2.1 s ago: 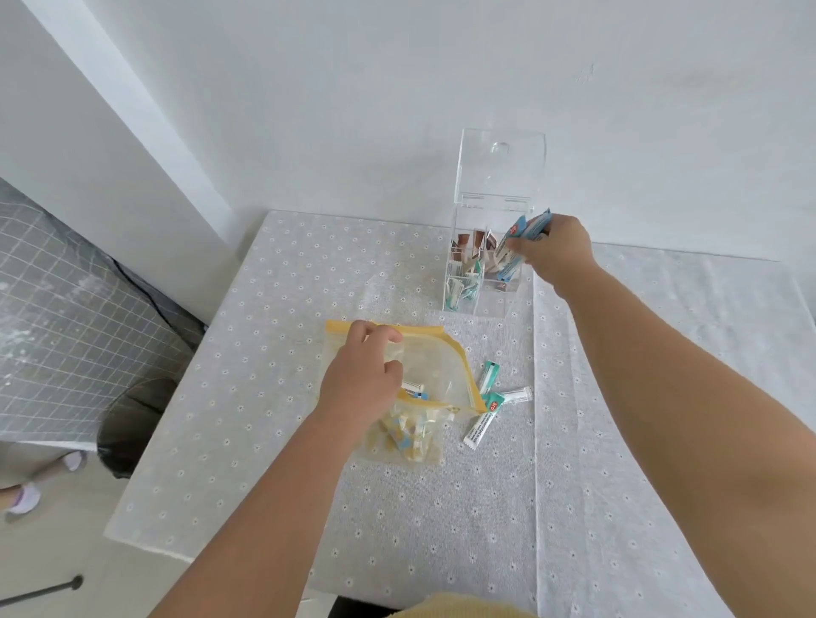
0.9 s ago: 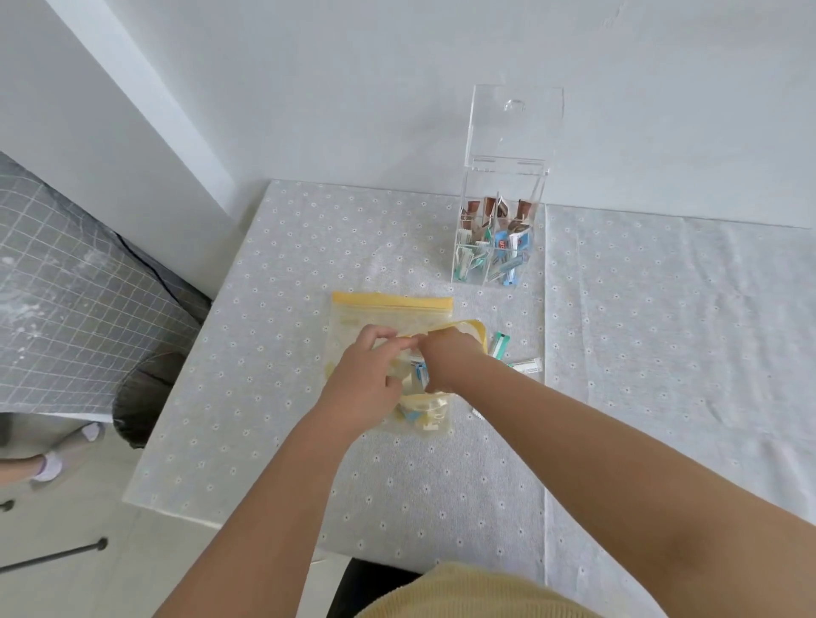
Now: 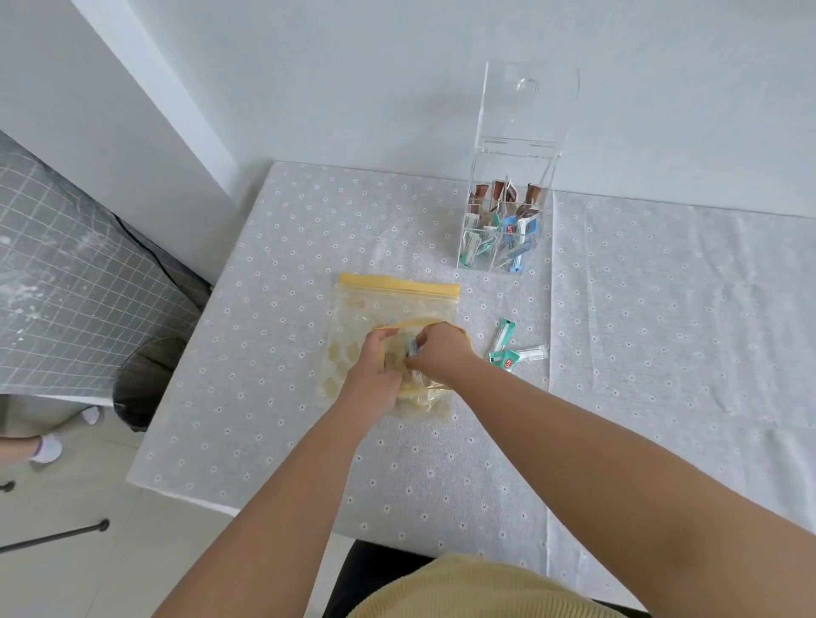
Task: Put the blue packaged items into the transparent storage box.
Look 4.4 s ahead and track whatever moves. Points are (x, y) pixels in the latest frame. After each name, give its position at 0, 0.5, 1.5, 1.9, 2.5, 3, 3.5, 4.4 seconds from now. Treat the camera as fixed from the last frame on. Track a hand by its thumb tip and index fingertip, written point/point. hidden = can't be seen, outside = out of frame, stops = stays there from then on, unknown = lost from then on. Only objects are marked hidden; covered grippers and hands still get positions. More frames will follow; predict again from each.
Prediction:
yellow-patterned zip bag: (411, 372) (404, 367) (422, 360) (419, 363) (415, 368) (416, 367) (427, 361) (429, 364)
blue stick packet: (413, 347) (418, 343) (516, 238) (515, 227) (515, 227) (515, 227) hidden hidden
blue stick packet: hidden hidden (412, 351) (412, 351) (411, 344) (410, 340) (509, 270) (524, 239)
left hand: (393, 370)/(404, 330) (386, 351)/(395, 313) (386, 343)/(390, 314) (394, 343)/(398, 314) (399, 353)/(411, 320) (397, 355)/(406, 319) (395, 348)/(404, 313) (401, 351)/(411, 316)
right hand: (409, 363)/(419, 363) (414, 365)/(419, 354) (513, 216)/(526, 206) (426, 326)/(414, 325) (424, 357)/(431, 350) (439, 351)/(423, 344) (518, 251)/(517, 229) (546, 222)/(533, 219)

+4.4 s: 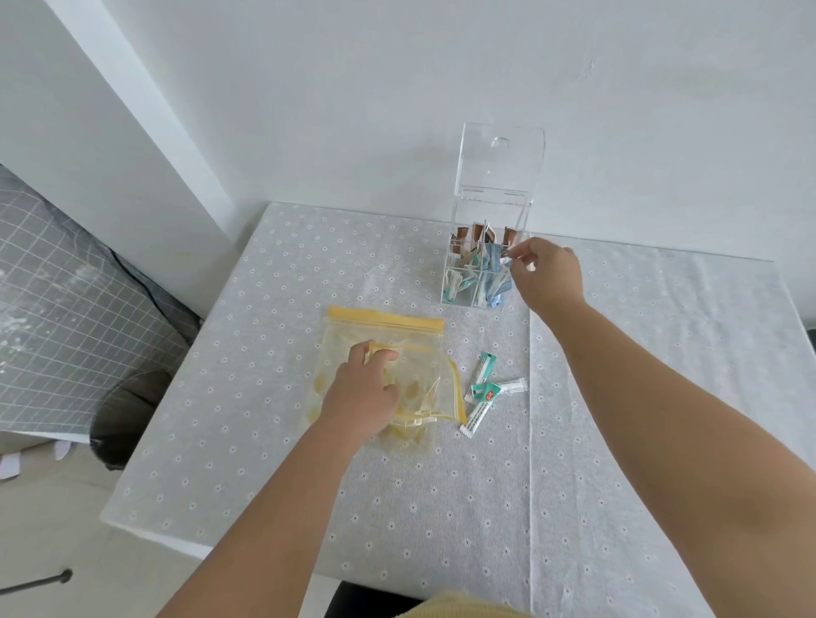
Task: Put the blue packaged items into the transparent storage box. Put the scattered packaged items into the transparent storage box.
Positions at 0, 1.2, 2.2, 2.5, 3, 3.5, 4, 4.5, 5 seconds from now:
yellow-patterned zip bag: (412, 395) (413, 337) (542, 415) (636, 433) (612, 444) (596, 433) stops
pair of green-and-white stick packets: (481, 394) (481, 394) (481, 394) (481, 394) (481, 394) (484, 393) (472, 381) (484, 375) (474, 366)
green-and-white stick packet: (506, 387) (506, 387) (506, 387) (506, 387) (506, 387) (506, 387) (500, 369) (572, 327) (541, 330)
left hand: (385, 382)/(396, 349) (363, 374)/(346, 349) (436, 362)/(454, 366) (546, 462)/(548, 477) (522, 431)/(510, 467) (498, 413)/(475, 379) (483, 387)/(473, 366) (499, 388)/(488, 355) (495, 365)/(476, 353)
right hand: (520, 261)/(509, 259) (478, 346)/(472, 356) (586, 317)/(583, 339) (639, 321)/(640, 334) (580, 410)/(589, 382) (526, 391)/(518, 367) (513, 379)/(515, 377) (580, 342)/(586, 334) (556, 344)/(560, 339)

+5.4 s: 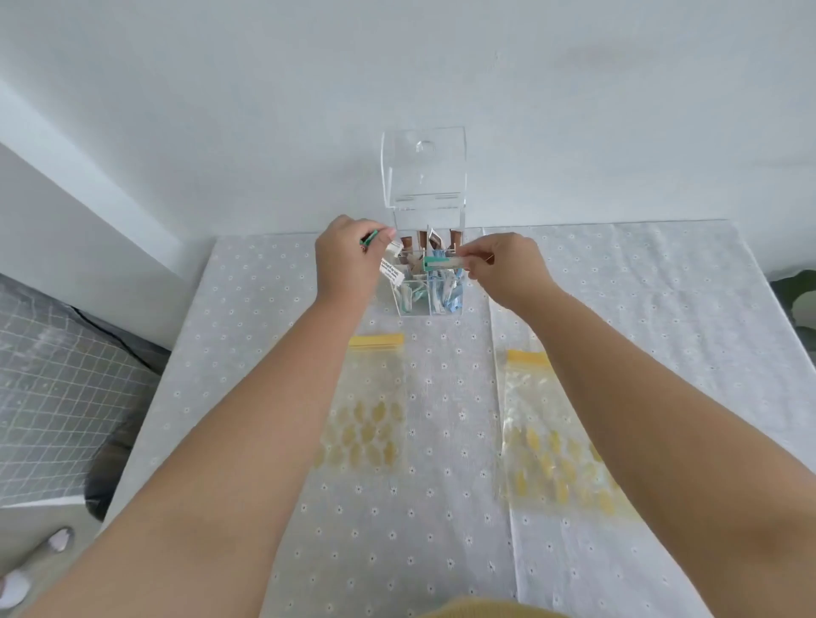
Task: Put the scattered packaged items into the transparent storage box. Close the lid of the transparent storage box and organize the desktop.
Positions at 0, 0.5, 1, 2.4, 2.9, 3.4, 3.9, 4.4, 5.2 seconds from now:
clear storage box with hinged lid: (427, 257) (427, 257) (427, 257) (427, 257) (427, 257) (427, 257) (428, 252) (428, 258) (432, 233)
pair of green-and-white stick packets: (385, 259) (399, 258) (410, 269) (411, 266) (410, 268) (408, 278) (408, 278) hidden hidden
green-and-white stick packet: (446, 262) (431, 258) (421, 263) (417, 284) (417, 284) (417, 284) (417, 284) hidden hidden
left hand: (389, 231)/(384, 233) (410, 235)/(396, 246) (417, 247)/(406, 252) (414, 252)/(415, 249) (413, 256)/(410, 257) (376, 175)/(383, 187) (371, 166)/(378, 171) (384, 238)/(386, 244) (396, 225)/(393, 231)
right hand: (471, 255)/(459, 250) (455, 242)/(441, 252) (438, 248)/(430, 237) (452, 258)/(439, 254) (456, 259)/(443, 257) (482, 194)/(483, 178) (478, 160)/(473, 147) (465, 221)/(461, 231) (466, 216)/(468, 219)

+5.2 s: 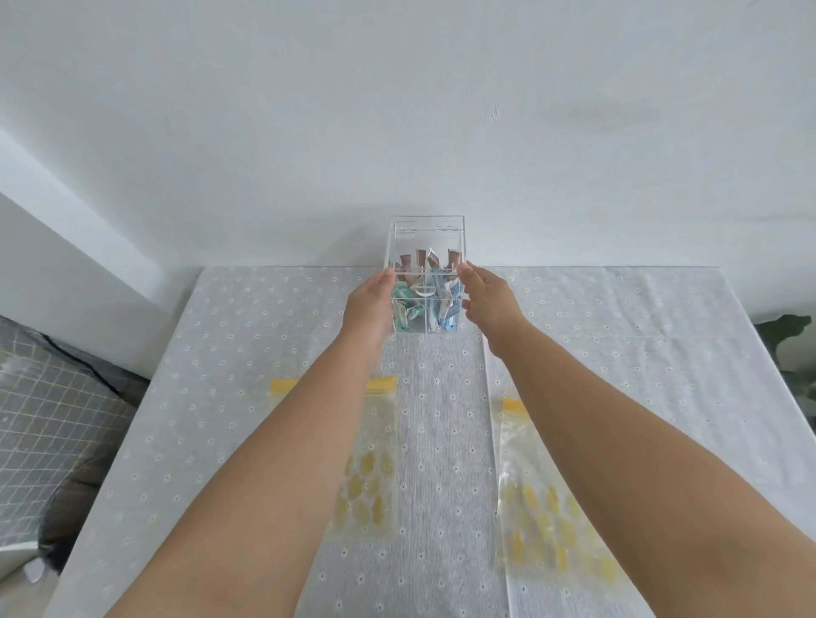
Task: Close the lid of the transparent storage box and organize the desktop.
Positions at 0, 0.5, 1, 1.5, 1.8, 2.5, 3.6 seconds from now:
clear storage box with hinged lid: (426, 276) (425, 258) (424, 262) (424, 262) (424, 262) (424, 262) hidden
yellow-patterned zip bag: (548, 494) (548, 494) (548, 494) (570, 508) (520, 519) (554, 603) outside
yellow-patterned zip bag: (363, 459) (363, 459) (363, 459) (393, 518) (452, 537) outside outside
left hand: (391, 270)/(387, 273) (393, 250)/(389, 256) (348, 423)/(342, 376) (398, 432)/(401, 435) (477, 450)/(476, 443) (560, 542)/(552, 519) outside
right hand: (462, 264)/(463, 264) (461, 244)/(459, 246) (529, 437)/(539, 381) (550, 438)/(557, 427) (522, 445)/(509, 431) (597, 599)/(643, 566) outside

